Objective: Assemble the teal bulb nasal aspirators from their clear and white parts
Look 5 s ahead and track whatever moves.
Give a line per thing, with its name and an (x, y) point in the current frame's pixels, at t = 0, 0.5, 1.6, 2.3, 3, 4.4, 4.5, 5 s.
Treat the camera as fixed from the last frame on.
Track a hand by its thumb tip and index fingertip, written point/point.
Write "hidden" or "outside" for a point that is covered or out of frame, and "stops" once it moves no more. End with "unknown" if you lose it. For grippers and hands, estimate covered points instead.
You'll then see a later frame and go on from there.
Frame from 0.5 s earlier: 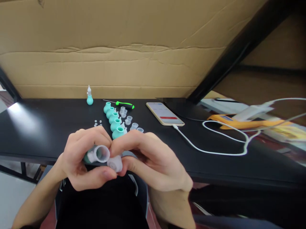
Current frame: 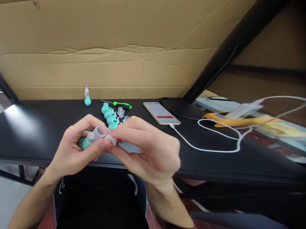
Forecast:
teal aspirator bulb with clear chamber: (91, 139) (89, 131) (82, 125) (78, 127) (77, 130) (67, 126) stops
white nozzle tip: (111, 140) hidden hidden hidden hidden (83, 135) stops
left hand: (116, 141)/(105, 140) (112, 131)/(105, 133) (101, 131)/(94, 132) (95, 133)/(85, 139) (98, 139)/(85, 143) (88, 134)/(82, 135) stops
right hand: (104, 140)/(103, 145) (107, 130)/(108, 147) (95, 130)/(97, 135) (82, 138)/(93, 148) (79, 144)/(89, 155) (95, 139)/(91, 147) (96, 141)/(93, 149) (94, 146)/(91, 150)

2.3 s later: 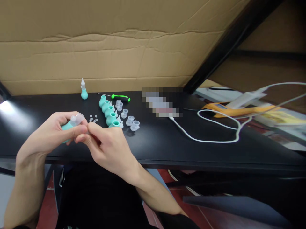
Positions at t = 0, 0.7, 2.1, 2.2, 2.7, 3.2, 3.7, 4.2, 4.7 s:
teal aspirator bulb with clear chamber: (72, 123) (70, 126) (60, 122) (60, 122) (61, 122) (62, 122) (63, 123) stops
left hand: (91, 129)/(81, 135) (93, 135)/(81, 140) (83, 130)/(77, 131) (82, 129)/(77, 131) (83, 130)/(78, 131) (83, 131)/(79, 132) (85, 132)/(81, 133) stops
right hand: (77, 135)/(90, 144) (74, 141)/(86, 152) (92, 134)/(88, 142) (94, 136)/(90, 144) (92, 141)/(88, 145) (95, 141)/(90, 146) (95, 134)/(92, 142) (95, 135)/(92, 142) (90, 135)/(91, 141)

